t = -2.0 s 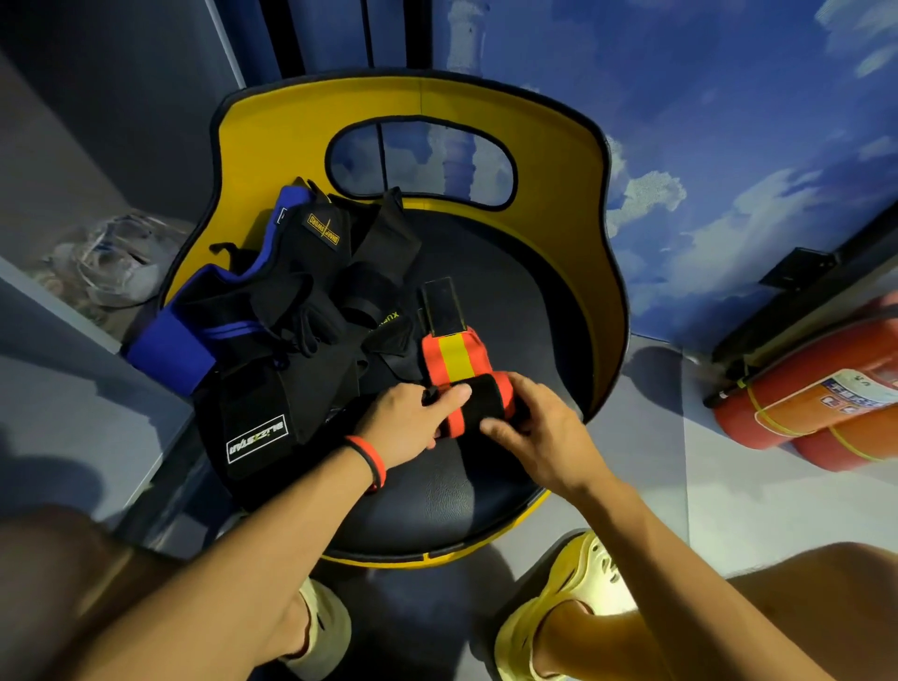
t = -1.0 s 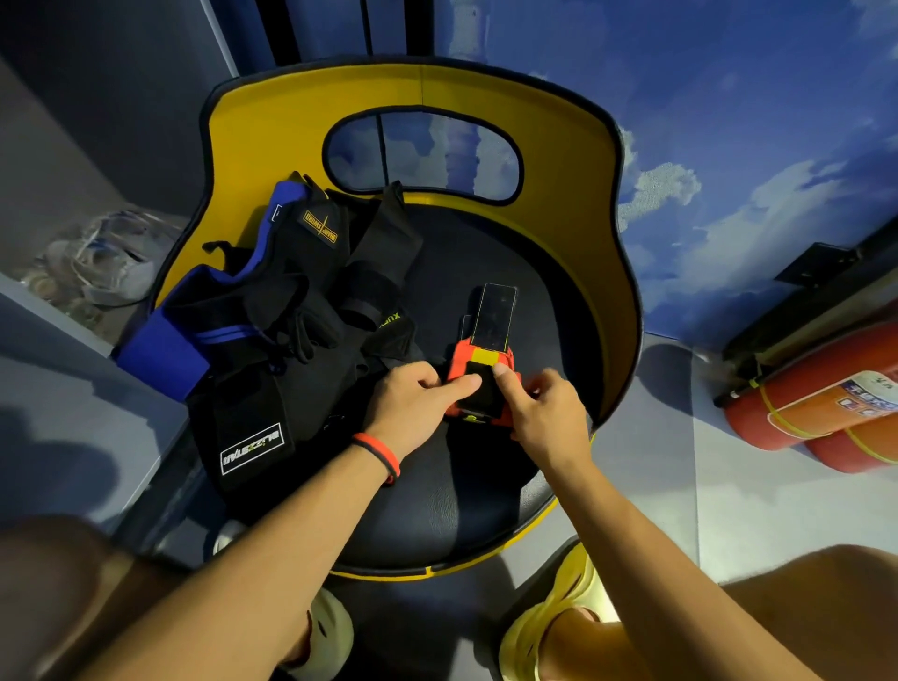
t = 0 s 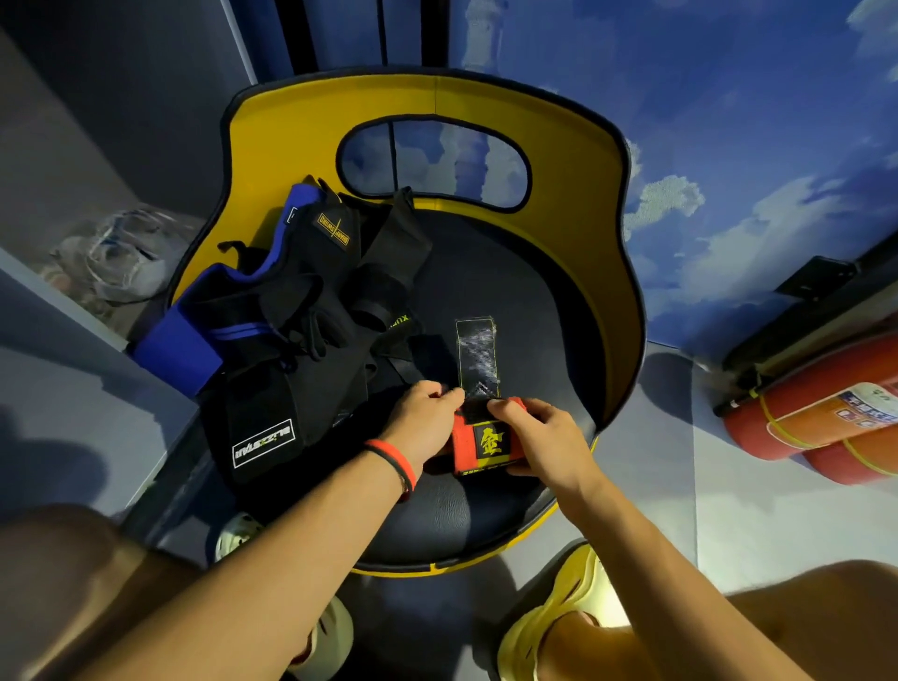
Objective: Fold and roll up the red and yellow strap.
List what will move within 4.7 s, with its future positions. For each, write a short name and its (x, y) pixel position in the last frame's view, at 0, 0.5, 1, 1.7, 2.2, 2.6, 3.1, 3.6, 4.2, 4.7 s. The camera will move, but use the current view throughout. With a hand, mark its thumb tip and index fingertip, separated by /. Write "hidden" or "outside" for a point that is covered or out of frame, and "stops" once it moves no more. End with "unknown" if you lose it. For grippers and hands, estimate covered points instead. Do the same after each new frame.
red and yellow strap: (488, 438) (505, 404) (498, 405) (514, 409) (487, 402) (490, 404) (478, 402) (486, 380) (549, 371) (573, 360)
left hand: (464, 387)/(462, 400) (463, 362)/(468, 379) (460, 374)/(475, 368) (548, 434)/(514, 369) (486, 392)/(484, 362) (488, 384)/(492, 362) (474, 352)/(483, 363) (480, 362)/(485, 344) (479, 380)/(481, 368) (469, 377)/(474, 367)
right hand: (492, 398)/(494, 405) (527, 383)/(519, 378) (524, 379)/(509, 359) (556, 371)/(538, 399) (503, 404)/(489, 363) (497, 416)/(482, 364) (476, 412)/(482, 361) (489, 410)/(489, 353) (537, 384)/(533, 337) (558, 381)/(564, 328)

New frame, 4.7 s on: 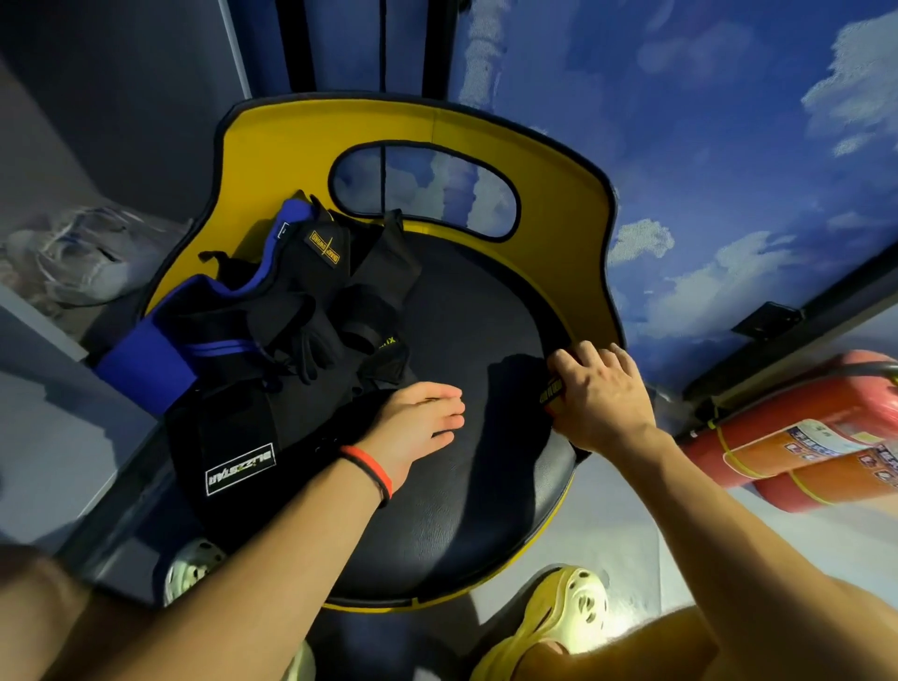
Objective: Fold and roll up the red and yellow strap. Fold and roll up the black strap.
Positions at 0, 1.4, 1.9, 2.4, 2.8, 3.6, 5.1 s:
red and yellow strap: (557, 390) (584, 380) stops
black strap with gold logo: (317, 257) (317, 257) (317, 257) (317, 257) (317, 257) (381, 305) (402, 295)
blue and black strap: (147, 368) (147, 368) (147, 368) (141, 341) (145, 356) (196, 335) (152, 300)
left hand: (459, 404)/(463, 394) (386, 333)/(398, 330) (308, 367)/(326, 325) (283, 332)/(276, 332) (296, 300)/(274, 282) (340, 371)/(386, 317) (311, 246)/(322, 238)
right hand: (542, 411)/(549, 358) (395, 386)/(396, 343) (349, 368)/(360, 301) (394, 345)/(384, 324) (377, 357)/(366, 360) (366, 313)/(391, 298) (441, 260)/(391, 270)

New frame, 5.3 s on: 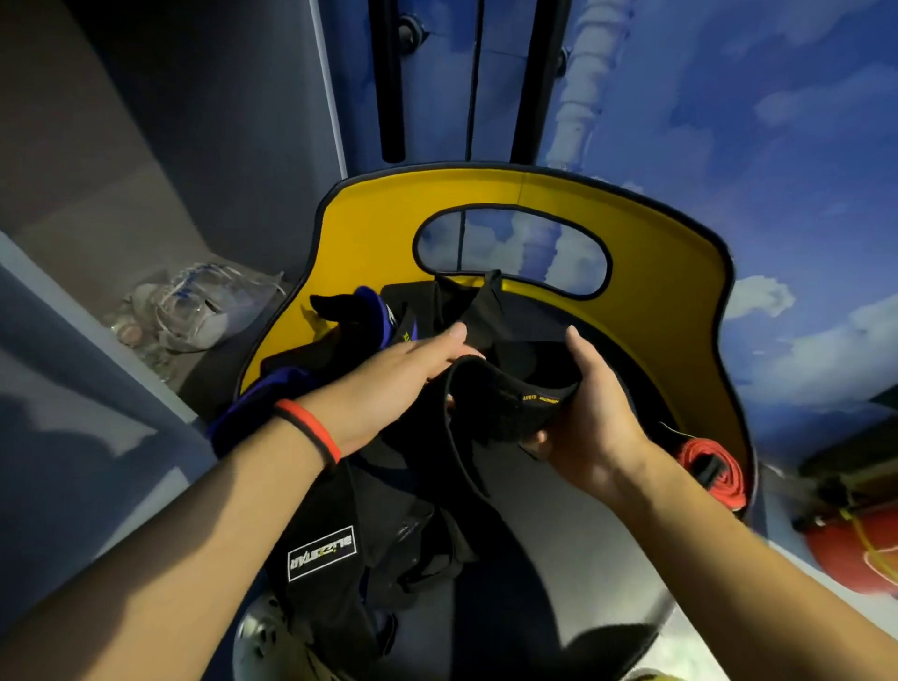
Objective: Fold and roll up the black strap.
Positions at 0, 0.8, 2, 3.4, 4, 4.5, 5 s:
black strap with gold logo: (512, 397) (598, 417) (535, 442) stops
blue and black strap: (267, 393) (267, 393) (362, 433) hidden hidden hidden (408, 463)
black strap with blue stripes: hidden (341, 339) (318, 340) (310, 366) (313, 348) (310, 386) (310, 386)
black strap with yellow lettering: (474, 312) (474, 312) (463, 373) (481, 328) (524, 287) (557, 277) (499, 294)
left hand: (465, 329)/(490, 357) (374, 398)/(413, 353) (293, 342)/(319, 297) (462, 298)/(481, 297) (381, 421)/(369, 381) (464, 459)/(403, 381) (331, 347)/(351, 312)
right hand: (569, 326)/(502, 355) (592, 371)/(585, 352) (445, 433)/(464, 373) (450, 368)/(450, 358) (569, 314)/(561, 292) (571, 309)/(570, 287) (518, 301)/(506, 288)

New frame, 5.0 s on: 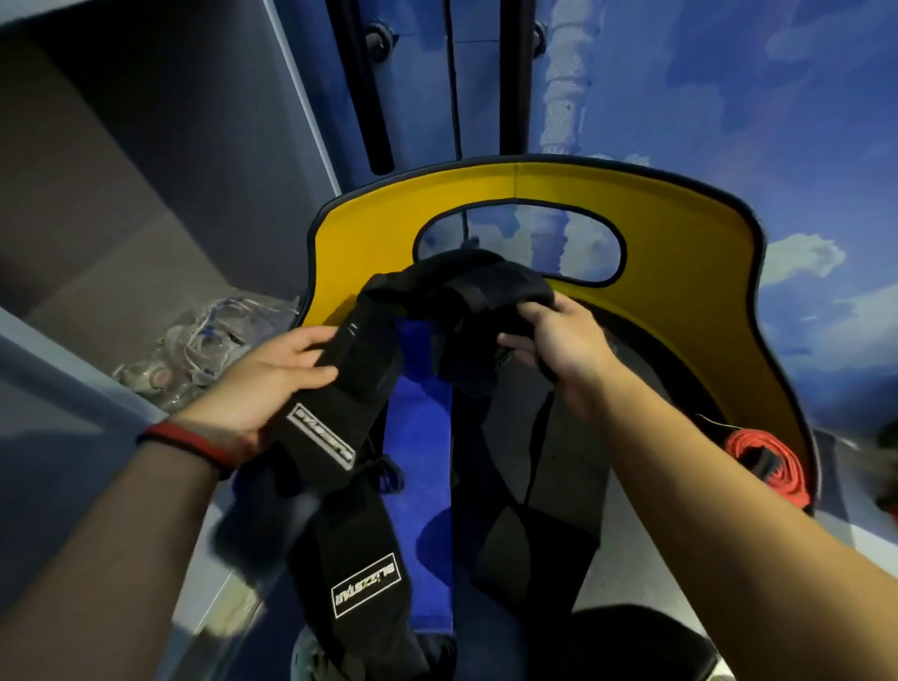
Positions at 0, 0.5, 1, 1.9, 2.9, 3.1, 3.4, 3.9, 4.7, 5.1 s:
black strap with white label: (358, 372) (334, 376) (337, 415) (425, 396) (523, 294) (524, 323) (555, 301) (594, 251) (695, 323) (592, 438)
black strap with gold logo: (568, 470) (568, 470) (568, 470) (568, 470) (568, 470) (568, 470) (582, 488) (595, 479) hidden hidden
black strap with blue stripes: (311, 423) (311, 423) (311, 423) (311, 423) (311, 423) (311, 423) (311, 423) (311, 423) (341, 392) (328, 387)
black strap with yellow lettering: (484, 309) (406, 315) (367, 349) stops
left hand: (334, 377)/(351, 337) (314, 378)/(316, 348) (329, 420)/(350, 365) (377, 323)/(415, 328) (403, 297)/(422, 334) (492, 356)/(487, 345) (563, 516)/(541, 438) (578, 547)/(564, 425) (341, 390)/(324, 355) (575, 499)/(594, 359)
right hand: (523, 303)/(509, 291) (460, 302)/(448, 310) (431, 474)/(462, 443) (419, 365)/(399, 388) (578, 304)/(538, 318) (552, 325)/(516, 330) (556, 283)/(540, 259) (612, 229)/(600, 201) (725, 282)/(628, 268) (602, 433)/(603, 431)

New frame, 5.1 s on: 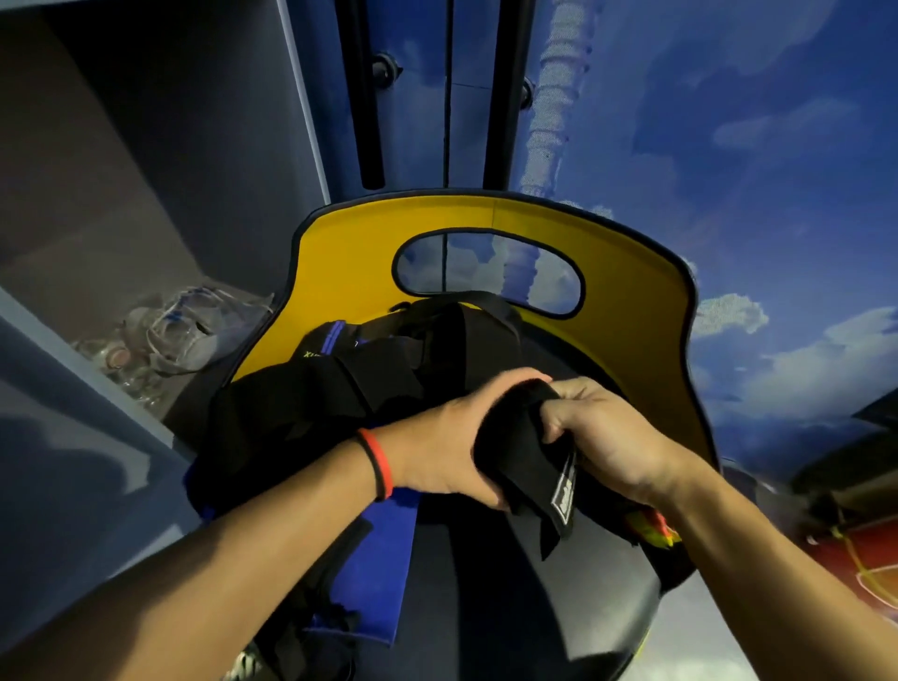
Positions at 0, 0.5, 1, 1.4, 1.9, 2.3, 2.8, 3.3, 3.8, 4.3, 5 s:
black strap with white label: (530, 449) (560, 418) (555, 505) (574, 479) (550, 378) (495, 437) (510, 453) (522, 484) (566, 430) (518, 410) (518, 380)
black strap with yellow lettering: (463, 337) (478, 343) (486, 346) (398, 313) (387, 312) stops
left hand: (510, 505)/(542, 380) (414, 327)/(417, 320) (465, 423)/(483, 396) (390, 366)/(413, 351) (422, 435)/(429, 370) (346, 334)/(363, 303) (449, 413)/(445, 377) (409, 414)/(436, 364) (515, 438)/(589, 377) (502, 330)/(500, 342) (483, 324)/(495, 342)
right hand: (538, 444)/(541, 444) (632, 494)/(605, 483) (594, 535)/(602, 520) (634, 473)/(617, 467) (606, 371)/(550, 346) (522, 391)/(505, 414) (504, 441)/(518, 451) (508, 483)/(516, 479) (592, 369)/(558, 356) (544, 367)/(567, 374) (550, 312)/(541, 320)

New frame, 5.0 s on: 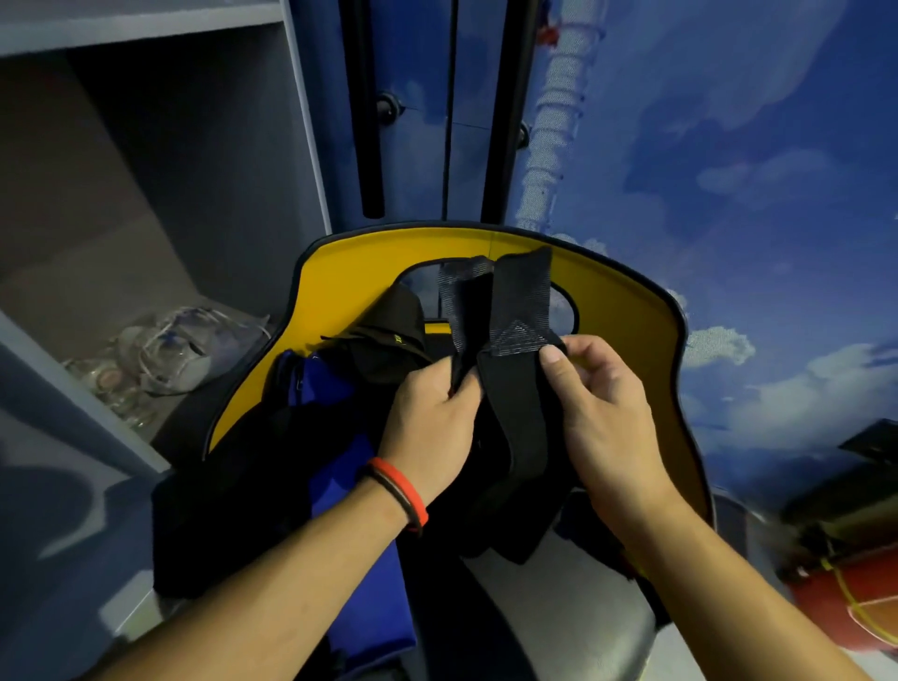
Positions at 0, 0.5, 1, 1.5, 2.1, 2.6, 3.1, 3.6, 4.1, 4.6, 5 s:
black strap with white label: (516, 414) (499, 427) (507, 445) (496, 441) (513, 473) (481, 457) (468, 421) (457, 428) (473, 470) (526, 502) (510, 499)
left hand: (483, 358)/(494, 375) (450, 345)/(460, 335) (503, 378)/(504, 349) (488, 341)/(492, 332) (490, 335)/(510, 363) (453, 364)/(455, 364) (414, 345)/(386, 337) (399, 340)/(389, 340) (440, 351)/(430, 359) (529, 404)/(514, 393) (494, 381)/(461, 356)
right hand: (547, 348)/(539, 355) (530, 359)/(521, 378) (526, 372)/(535, 390) (525, 370)/(510, 346) (556, 376)/(558, 431) (501, 432)/(536, 438) (491, 415)/(507, 445) (483, 418)/(507, 455) (480, 471)/(468, 462) (564, 394)/(568, 378) (508, 407)/(496, 416)

